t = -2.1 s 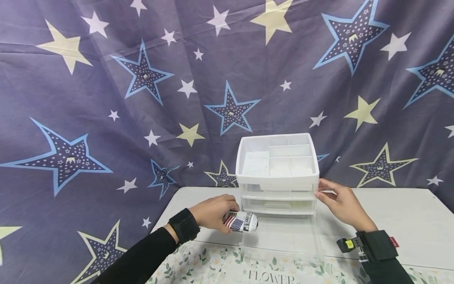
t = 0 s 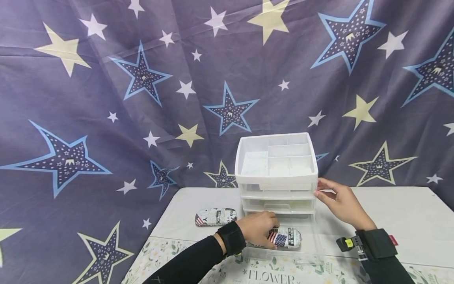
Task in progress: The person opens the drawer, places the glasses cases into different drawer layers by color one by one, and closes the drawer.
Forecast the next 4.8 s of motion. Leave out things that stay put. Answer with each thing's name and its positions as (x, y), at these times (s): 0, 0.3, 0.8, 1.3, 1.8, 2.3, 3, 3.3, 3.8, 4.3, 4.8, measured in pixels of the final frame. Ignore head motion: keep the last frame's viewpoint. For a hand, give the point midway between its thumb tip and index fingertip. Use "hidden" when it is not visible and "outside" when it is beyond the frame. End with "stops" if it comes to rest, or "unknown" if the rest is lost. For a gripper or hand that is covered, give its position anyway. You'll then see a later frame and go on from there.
flag and newsprint glasses case: (277, 237) (277, 238) (276, 238) (275, 238) (275, 231) (274, 227) stops
left hand: (267, 237) (267, 238) (259, 239) (255, 241) (255, 237) (256, 232) (255, 229) (255, 227) (234, 218) (224, 217) (217, 216)

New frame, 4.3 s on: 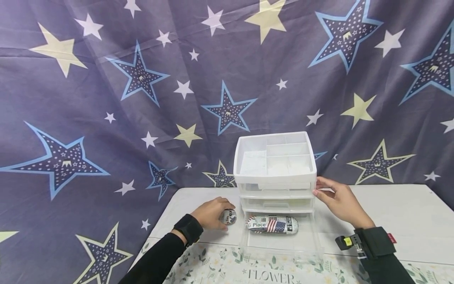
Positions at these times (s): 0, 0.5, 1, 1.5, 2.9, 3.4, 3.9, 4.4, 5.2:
flag and newsprint glasses case: (221, 216) (219, 216) (218, 216) (218, 213) (258, 213) (273, 216) (279, 229) (279, 235) (277, 239)
left hand: (223, 217) (216, 216) (211, 217) (211, 214) (250, 213) (267, 217) (276, 229) (276, 234) (273, 240)

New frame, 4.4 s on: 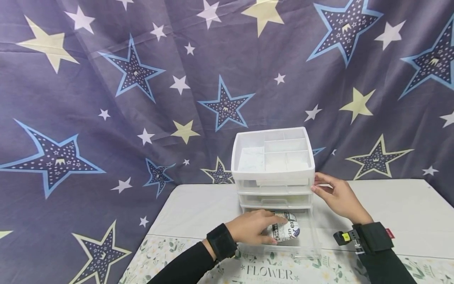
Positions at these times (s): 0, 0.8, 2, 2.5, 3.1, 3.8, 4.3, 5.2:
flag and newsprint glasses case: (277, 232) (276, 233) (273, 234) (268, 228) stops
left hand: (274, 231) (271, 236) (267, 236) (273, 239) (278, 244) stops

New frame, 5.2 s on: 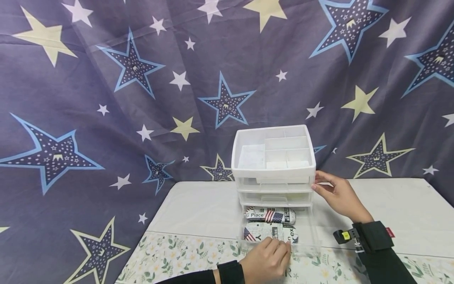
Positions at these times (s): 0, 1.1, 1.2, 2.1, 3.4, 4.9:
clear plastic drawer: (278, 231) (276, 227) (276, 226) (276, 223) (275, 217) (275, 212)
left hand: (279, 245) (275, 235) (275, 234) (274, 225) (275, 217) (274, 209)

